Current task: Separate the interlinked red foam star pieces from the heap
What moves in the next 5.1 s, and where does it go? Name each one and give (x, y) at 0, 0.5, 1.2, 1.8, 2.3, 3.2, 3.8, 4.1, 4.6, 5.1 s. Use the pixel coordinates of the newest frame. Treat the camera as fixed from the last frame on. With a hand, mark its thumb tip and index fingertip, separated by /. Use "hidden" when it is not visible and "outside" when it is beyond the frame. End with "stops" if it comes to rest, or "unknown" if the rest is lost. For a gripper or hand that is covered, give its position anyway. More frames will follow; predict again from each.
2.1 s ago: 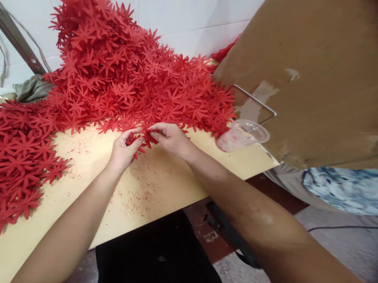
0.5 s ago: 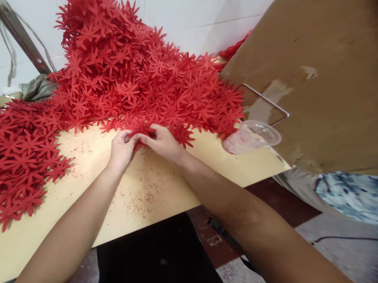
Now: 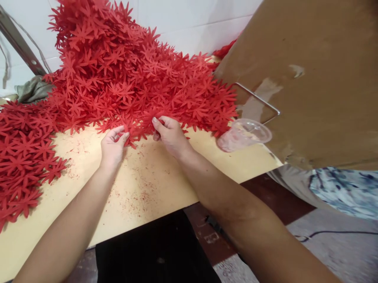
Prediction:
stack of red foam stars: (128, 136) (139, 133) (139, 133) (137, 138) (135, 137) (137, 144) (139, 135) (138, 138) (134, 137) (145, 132)
left hand: (130, 133)/(125, 127) (132, 130)/(129, 134) unknown
right hand: (148, 115)/(156, 126) (142, 128)/(143, 136) (135, 133)/(143, 138) (133, 141)/(137, 140) (136, 137)/(137, 136) (129, 143)/(133, 144) (139, 130)/(148, 143) (139, 131)/(143, 140) (145, 124)/(153, 136) (148, 124)/(153, 131)

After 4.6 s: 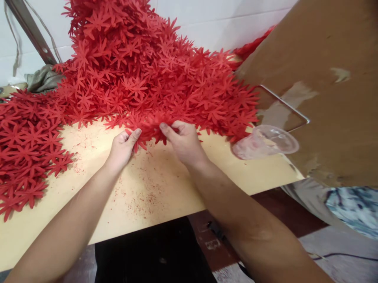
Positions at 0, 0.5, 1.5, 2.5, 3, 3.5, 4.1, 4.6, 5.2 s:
stack of red foam stars: (145, 135) (156, 130) (149, 142) (150, 137) (146, 137) (150, 139) (144, 136) (149, 141) (132, 131)
left hand: (143, 127)/(139, 139) (145, 135)/(142, 124) (150, 137)/(149, 134) (149, 137)/(144, 136) (126, 124)/(121, 128) (148, 138)/(144, 138) (139, 130)/(135, 132) (146, 137)/(142, 136) (127, 123)/(123, 127)
right hand: (159, 122)/(166, 135) (161, 122)/(165, 130) (150, 130)/(156, 145) (147, 131)/(155, 145) (146, 136)/(152, 141) (146, 134)/(155, 143) (145, 140)/(148, 141) (143, 141)/(145, 144) (154, 128)/(159, 138)

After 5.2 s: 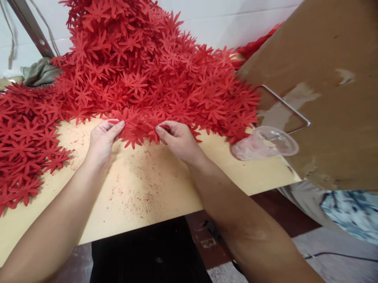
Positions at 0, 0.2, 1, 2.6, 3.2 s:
stack of red foam stars: (130, 129) (131, 129) (149, 136) hidden hidden
left hand: (125, 121)/(121, 125) (128, 123)/(123, 126) (149, 137)/(142, 136) (94, 121)/(98, 112) (74, 118)/(79, 117)
right hand: (153, 127)/(158, 136) (161, 118)/(171, 133) (155, 120)/(154, 126) (168, 122)/(182, 103) (152, 131)/(151, 129)

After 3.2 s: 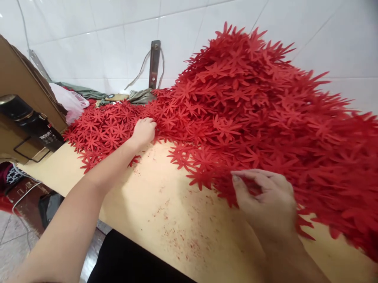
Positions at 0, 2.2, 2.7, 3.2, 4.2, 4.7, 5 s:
clump of loose red foam stars: hidden (204, 152) (216, 144) (334, 106) hidden hidden hidden
stack of red foam stars: hidden hidden hidden hidden (158, 119) (160, 122) (164, 129)
left hand: (153, 128)/(155, 128) (208, 158)/(195, 154) unknown
right hand: (235, 175)/(232, 173) (190, 164)/(209, 150) (221, 152)/(221, 148) outside (167, 169)/(169, 150) (186, 172)/(186, 159) (225, 167)/(227, 161)

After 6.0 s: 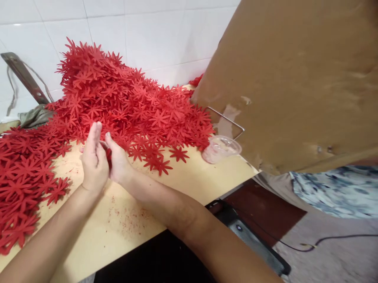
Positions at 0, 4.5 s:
left hand: (106, 144)/(101, 124) (94, 140)/(104, 141)
right hand: (89, 145)/(82, 141) (114, 147)/(103, 148)

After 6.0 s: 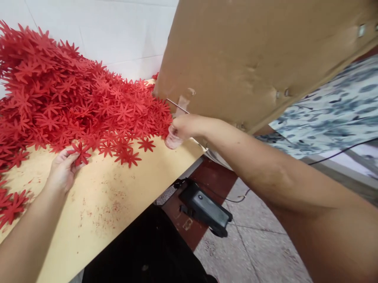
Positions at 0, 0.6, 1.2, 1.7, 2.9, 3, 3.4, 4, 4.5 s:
stack of red foam stars: (81, 153) (87, 155) (96, 157) (96, 158) (97, 159) (97, 160) (96, 156) (91, 157) (90, 157)
left hand: (82, 153)/(78, 150) (87, 155)/(84, 153) (94, 158)/(94, 154) (96, 156)/(94, 154) (98, 157)/(96, 155) (97, 158)/(94, 154) (96, 157)/(95, 154) (92, 155)/(91, 155) (93, 155)/(92, 156)
right hand: (179, 137)/(177, 141) (155, 133)/(161, 134) (94, 156)/(91, 156) (96, 150)/(100, 159) (96, 148)/(108, 156) (95, 149)/(103, 157) (96, 147)/(103, 155) (102, 140)/(102, 148) (103, 138)/(113, 149)

